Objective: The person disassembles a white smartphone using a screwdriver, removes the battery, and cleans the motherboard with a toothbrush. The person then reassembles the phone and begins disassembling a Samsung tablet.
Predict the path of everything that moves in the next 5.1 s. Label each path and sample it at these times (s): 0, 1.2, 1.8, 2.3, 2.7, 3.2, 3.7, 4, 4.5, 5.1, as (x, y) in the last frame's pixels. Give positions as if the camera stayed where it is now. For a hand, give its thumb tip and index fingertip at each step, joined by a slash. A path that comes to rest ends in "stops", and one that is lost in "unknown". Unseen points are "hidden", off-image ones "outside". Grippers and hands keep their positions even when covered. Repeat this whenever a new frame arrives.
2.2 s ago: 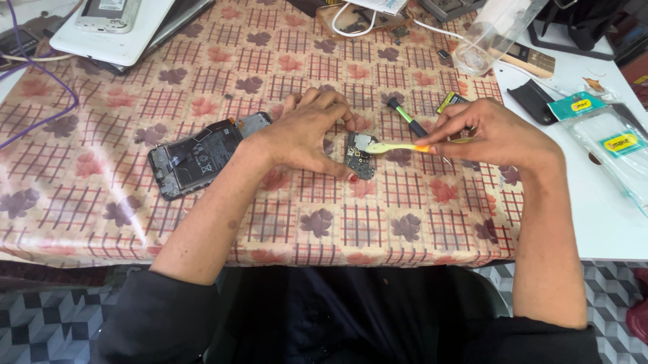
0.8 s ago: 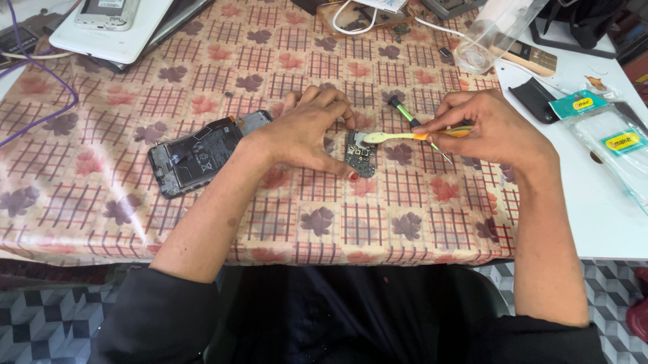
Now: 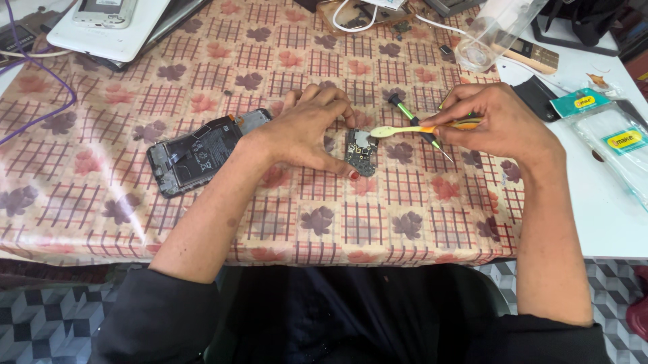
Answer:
yellow and orange toothbrush: (424, 129) (426, 132) (420, 130) (404, 127) (405, 129) (397, 129) (396, 130) (394, 140) (418, 131) (420, 134)
left hand: (345, 186)/(348, 125) (345, 185)/(346, 125) (344, 182)/(348, 126) (341, 182)/(344, 126) (342, 182)/(344, 126) (344, 185)/(357, 103) (343, 192)/(360, 123) (343, 192)/(354, 124) (342, 189)/(348, 127) (342, 183)/(343, 126)
right hand: (443, 140)/(427, 124) (441, 142)/(427, 125) (437, 141)/(421, 125) (421, 138)/(407, 123) (424, 140)/(411, 127) (410, 142)/(399, 128) (418, 141)/(405, 130) (407, 153)/(393, 139) (438, 143)/(422, 127) (440, 145)/(426, 131)

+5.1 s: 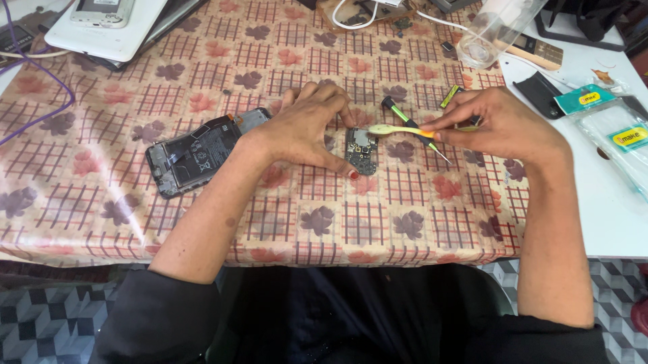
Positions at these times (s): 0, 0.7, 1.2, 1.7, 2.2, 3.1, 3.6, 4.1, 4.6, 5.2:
yellow and orange toothbrush: (422, 132) (427, 134) (418, 137) (414, 136) (396, 129) (400, 140) (402, 141) (403, 142) (405, 143) (405, 152)
left hand: (343, 182)/(344, 125) (345, 186)/(343, 126) (344, 186)/(343, 127) (345, 184)/(341, 123) (345, 178)/(341, 121) (330, 125)/(339, 124) (351, 141)/(340, 127) (352, 138)/(351, 126) (354, 138)/(359, 127) (352, 137)/(352, 129)
right hand: (442, 144)/(429, 129) (443, 144)/(429, 130) (436, 150)/(422, 133) (431, 146)/(414, 132) (416, 141)/(403, 127) (416, 152)/(403, 138) (418, 151)/(403, 137) (421, 152)/(406, 138) (424, 153)/(408, 141) (428, 161)/(414, 149)

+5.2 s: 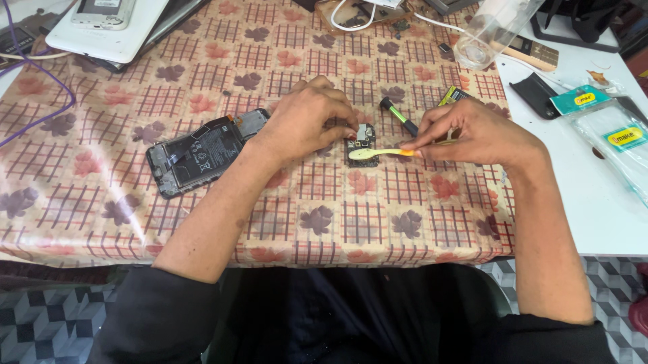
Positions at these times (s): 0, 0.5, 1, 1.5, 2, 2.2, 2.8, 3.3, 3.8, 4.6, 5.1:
yellow and orange toothbrush: (403, 152) (415, 151) (398, 153) (389, 152) (391, 152) (400, 154) (405, 154) (405, 141) (413, 136) (419, 137) (411, 140)
right hand: (426, 161)/(412, 149) (432, 159)/(416, 147) (419, 164)/(399, 150) (408, 161)/(395, 149) (407, 163)/(393, 149) (416, 165)/(400, 152) (425, 164)/(407, 150) (423, 151)/(408, 139) (432, 146)/(416, 132) (437, 147)/(423, 133) (427, 151)/(415, 137)

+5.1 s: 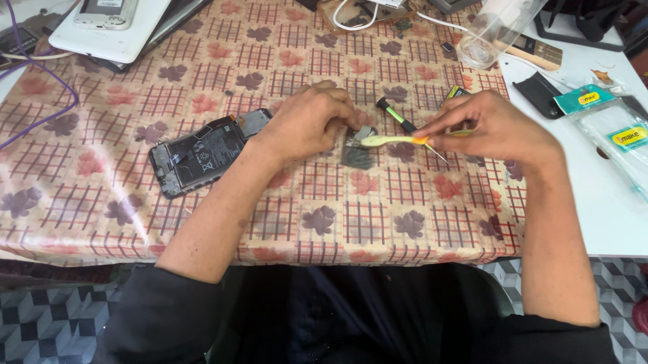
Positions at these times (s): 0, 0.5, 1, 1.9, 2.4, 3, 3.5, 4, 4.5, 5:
yellow and orange toothbrush: (415, 140) (393, 132) (392, 135) (384, 139) (392, 142) (390, 144) (392, 152) (386, 149) (393, 148) (396, 147)
left hand: (345, 128)/(356, 128) (335, 129)/(353, 125) (337, 177)/(351, 120) (336, 183)/(353, 122) (342, 173)/(349, 120) (343, 137)/(350, 121) stops
right hand: (431, 150)/(419, 136) (409, 144)/(395, 128) (409, 145)/(394, 134) (397, 147)/(391, 139) (410, 152)/(396, 138) (408, 153)/(395, 140) (410, 163)/(395, 148) (404, 161)/(390, 146) (412, 157)/(398, 144) (415, 157)/(401, 145)

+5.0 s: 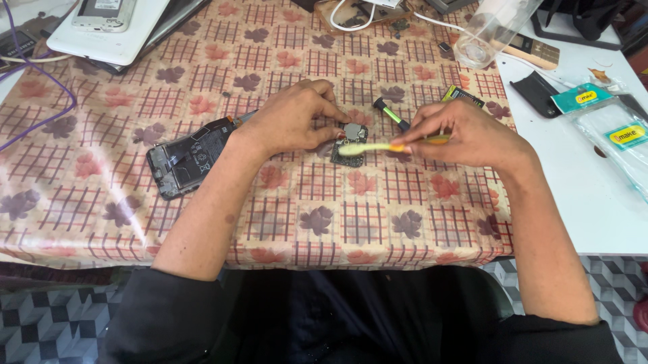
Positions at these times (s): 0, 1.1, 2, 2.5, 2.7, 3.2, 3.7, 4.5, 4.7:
yellow and orange toothbrush: (393, 148) (386, 145) (400, 148) (402, 151) (405, 150) (410, 140) (413, 133) (413, 126) (413, 126)
left hand: (340, 139)/(346, 121) (336, 133)/(343, 123) (338, 134)/(342, 125) (339, 134)/(342, 124) (338, 133)/(343, 124) (338, 134)/(340, 124) (338, 134)/(339, 122) (344, 164)/(342, 122) (343, 163)/(341, 120)
right hand: (412, 157)/(398, 145) (401, 155)/(388, 143) (419, 157)/(406, 145) (426, 158)/(408, 147) (423, 158)/(407, 146) (428, 148)/(413, 136) (433, 140)/(417, 128) (432, 136)/(416, 121) (432, 134)/(418, 120)

